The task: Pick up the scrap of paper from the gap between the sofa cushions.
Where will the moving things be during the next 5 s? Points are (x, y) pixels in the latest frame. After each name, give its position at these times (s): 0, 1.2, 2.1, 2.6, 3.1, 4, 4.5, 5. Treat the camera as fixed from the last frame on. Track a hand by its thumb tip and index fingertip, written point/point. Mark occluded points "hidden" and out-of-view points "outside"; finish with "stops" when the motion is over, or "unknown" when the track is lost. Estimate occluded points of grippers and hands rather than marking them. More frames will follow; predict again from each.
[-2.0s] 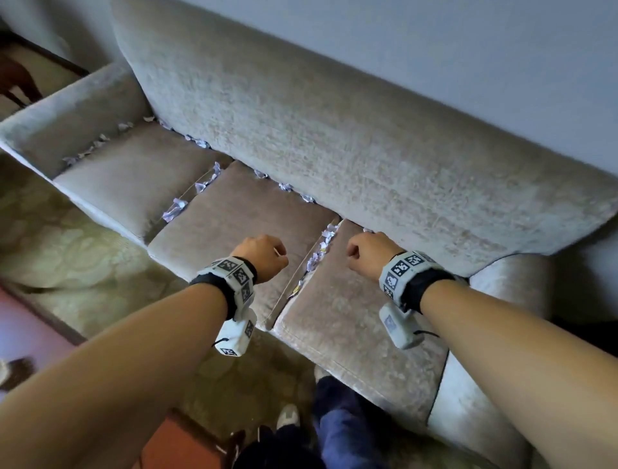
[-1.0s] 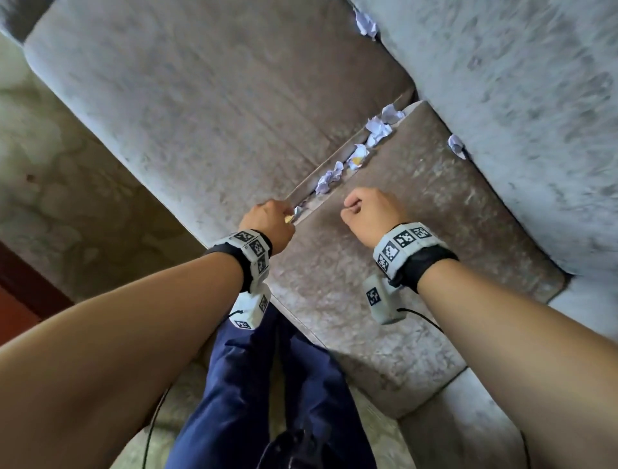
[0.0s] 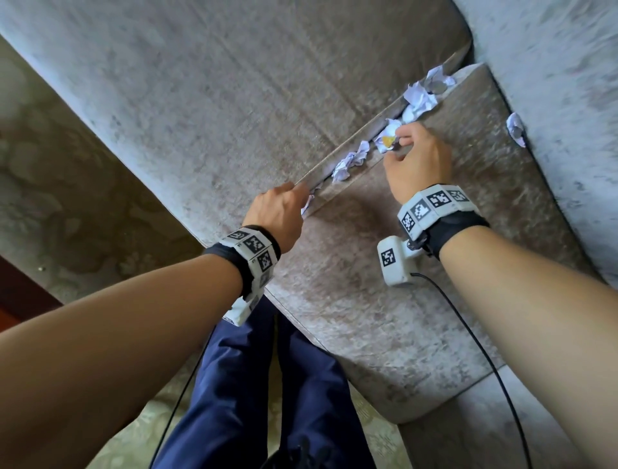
small white paper scrap: (307, 204) (307, 204) (307, 204) (307, 204) (290, 209) (281, 204) (283, 205) (289, 208)
left hand: (291, 202)/(299, 203) (293, 179)/(291, 193) (306, 221)/(288, 212) (281, 208)/(284, 213) (303, 200)/(282, 226) (272, 204)/(289, 204) (277, 202)/(287, 211) (285, 208)/(296, 212)
right hand: (395, 150)/(398, 131) (401, 135)/(399, 134) (385, 177)/(379, 181) (371, 171)/(368, 174) (354, 162)/(364, 154) (339, 164)/(362, 152) (340, 167)/(348, 159) (356, 158)/(361, 179)

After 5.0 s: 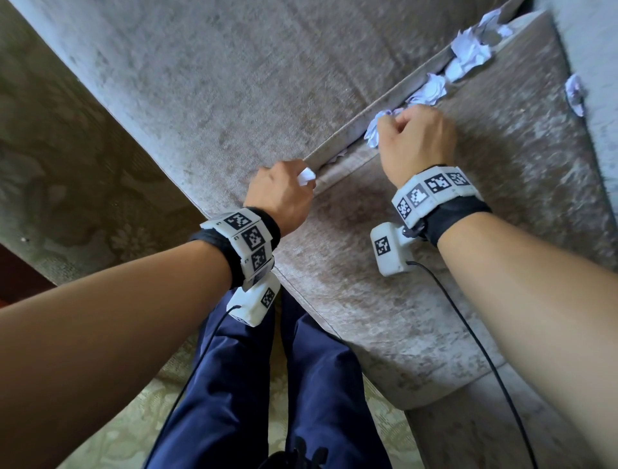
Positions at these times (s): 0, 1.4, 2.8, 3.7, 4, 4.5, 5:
crumpled white paper scrap: (377, 128) (420, 197) (439, 176) (407, 175) (429, 137) hidden hidden
crumpled white paper scrap: hidden hidden hidden (341, 131) (347, 117) (374, 107) (359, 95)
small white paper scrap: (306, 176) (380, 195) hidden hidden hidden hidden hidden
left hand: (304, 174)/(315, 181) (420, 211)/(381, 190) (329, 151)/(336, 151) (336, 133)/(346, 145) (370, 111)/(363, 134) (379, 114)/(367, 135) (368, 97)/(369, 102)
right hand: (391, 116)/(396, 143) (406, 176)/(408, 208) (445, 160)/(459, 185) (400, 142)/(385, 162) (399, 102)/(417, 166) (455, 132)/(440, 122) (426, 98)/(452, 86)

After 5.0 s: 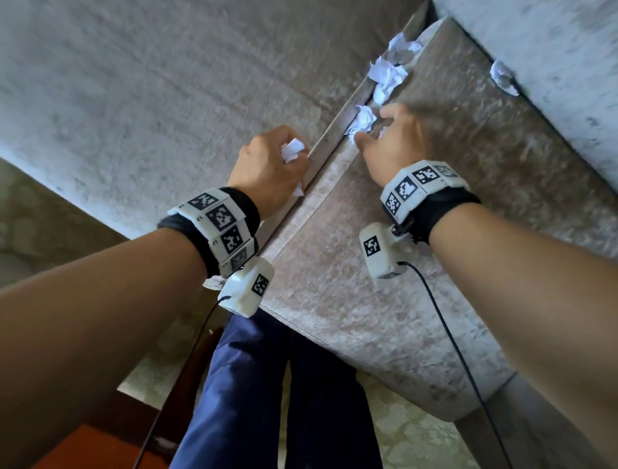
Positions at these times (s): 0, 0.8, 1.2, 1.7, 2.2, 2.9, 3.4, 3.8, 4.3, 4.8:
crumpled white paper scrap: hidden (408, 113) (465, 122) (487, 135) (485, 121) (472, 115) (490, 110) (481, 116) (466, 105) (464, 81)
crumpled white paper scrap: (293, 151) (335, 121) (390, 95) (401, 89) (381, 82) (386, 88) (393, 85) (395, 78) (400, 33) (386, 41)
crumpled white paper scrap: (361, 122) (411, 106) (463, 123) (483, 135) hidden hidden hidden hidden hidden hidden
crumpled white paper scrap: (386, 77) (386, 77) (386, 77) (386, 77) (384, 78) (377, 95) hidden hidden hidden hidden
left hand: (300, 151)/(304, 152) (342, 120)/(347, 133) (388, 102)/(400, 103) (400, 93)/(409, 96) (388, 73)/(388, 58) (392, 86)/(379, 74) (398, 89)/(383, 98) (395, 83)/(395, 79) (397, 65)/(397, 69) (387, 51)/(379, 66)
right hand: (358, 131)/(380, 112) (420, 105)/(411, 128) (474, 128)/(465, 136) (500, 100)/(475, 136) (470, 116)/(470, 114) (458, 105)/(449, 113) (472, 96)/(476, 122) (468, 116)/(462, 133) (451, 105)/(442, 104) (441, 71)/(454, 85)

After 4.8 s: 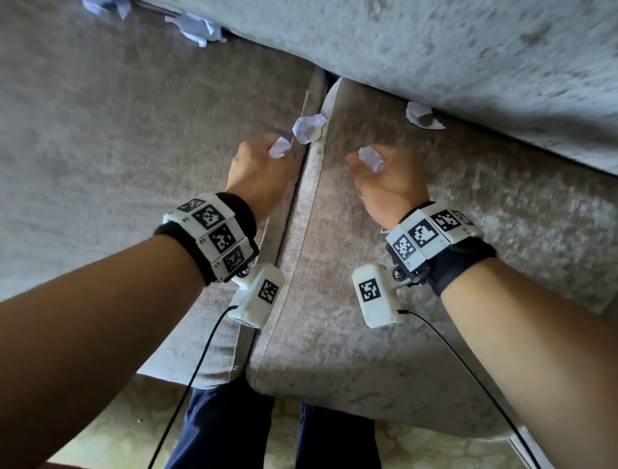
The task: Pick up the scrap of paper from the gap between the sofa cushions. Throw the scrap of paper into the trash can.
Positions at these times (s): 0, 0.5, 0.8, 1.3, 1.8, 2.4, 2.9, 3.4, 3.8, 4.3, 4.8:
crumpled white paper scrap: (371, 159) (366, 139) (383, 142) (452, 114) (439, 116) (424, 131) (423, 131) (483, 176) hidden hidden hidden
crumpled white paper scrap: (280, 148) (297, 128) (307, 136) (308, 135) (302, 140) (302, 152) (305, 165) (287, 171) hidden hidden hidden
left hand: (284, 158)/(284, 171) (310, 116)/(314, 123) (316, 130)/(320, 117) (309, 128)/(317, 125) (311, 126)/(310, 138) (312, 140)/(309, 157) (316, 151)/(308, 175) (307, 155)/(303, 169) unknown
right hand: (346, 152)/(361, 169) (344, 139)/(351, 154) (362, 144)/(360, 153) (435, 105)/(428, 122) (417, 109)/(426, 132) (414, 123)/(419, 131) (420, 127)/(425, 140) (472, 180)/(452, 199) unknown

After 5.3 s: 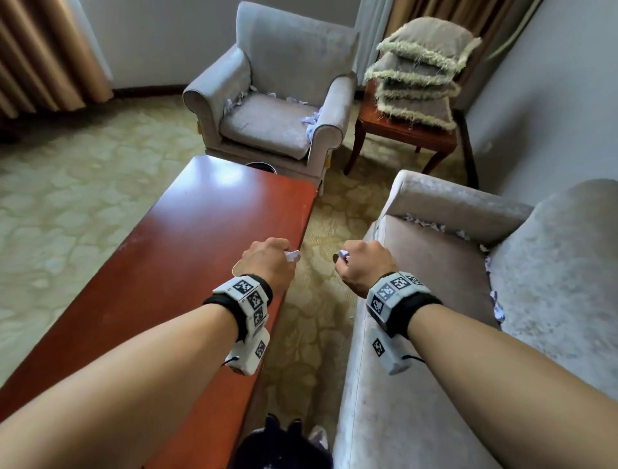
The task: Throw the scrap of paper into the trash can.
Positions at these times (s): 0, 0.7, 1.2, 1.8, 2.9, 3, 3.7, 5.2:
crumpled white paper scrap: (344, 255) (323, 210) (307, 193) (270, 255) (254, 283) (254, 283) (275, 220) (317, 88)
crumpled white paper scrap: (292, 255) (278, 209) (266, 202) (238, 266) (235, 287) (235, 290) (233, 229) (285, 78)
silver coin: (336, 258) (319, 209) (301, 189) (265, 254) (248, 283) (248, 282) hidden hidden
left hand: (290, 255)/(287, 265) (290, 196)/(284, 200) (270, 186)/(268, 190) (243, 246)/(242, 252) (233, 272)/(233, 272) (233, 274)/(233, 275) (235, 211)/(233, 213) (297, 61)/(294, 65)
right hand: (342, 258)/(349, 265) (330, 196)/(334, 199) (303, 173)/(307, 177) (263, 236)/(266, 240) (244, 266)/(246, 268) (244, 266)/(246, 268) (264, 202)/(267, 205) (324, 64)/(322, 67)

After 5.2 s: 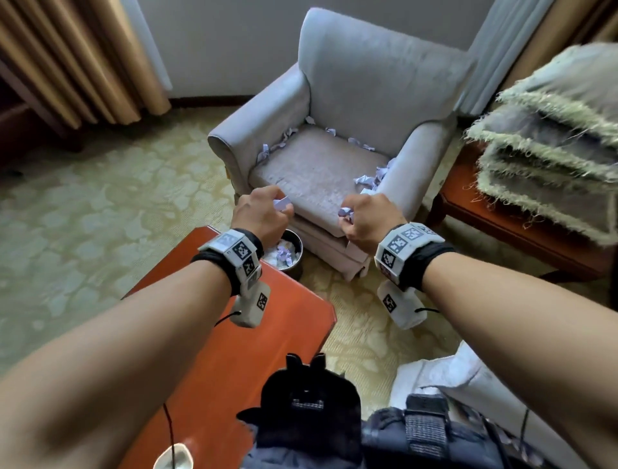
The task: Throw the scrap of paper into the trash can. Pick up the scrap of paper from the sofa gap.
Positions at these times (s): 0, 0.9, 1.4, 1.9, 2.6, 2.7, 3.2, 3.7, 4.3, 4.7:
crumpled white paper scrap: (345, 213) (261, 176) (285, 210) (293, 245) (292, 248) (287, 256) (287, 256) hidden hidden hidden
crumpled white paper scrap: (281, 204) (219, 182) (260, 212) (274, 251) (279, 244) (279, 244) (279, 244) hidden hidden hidden
left hand: (289, 204)/(285, 207) (215, 169)/(216, 173) (262, 194)/(261, 193) (279, 234)/(273, 236) (279, 233)/(269, 239) (279, 235)/(269, 241) (266, 226)/(260, 232) (232, 273)/(229, 272) outside outside
right hand: (342, 216)/(342, 214) (250, 167)/(255, 170) (278, 191)/(278, 192) (286, 229)/(286, 228) (280, 231)/(285, 231) (280, 232)/(286, 230) (283, 228)/(283, 226) (245, 245)/(241, 245) outside outside

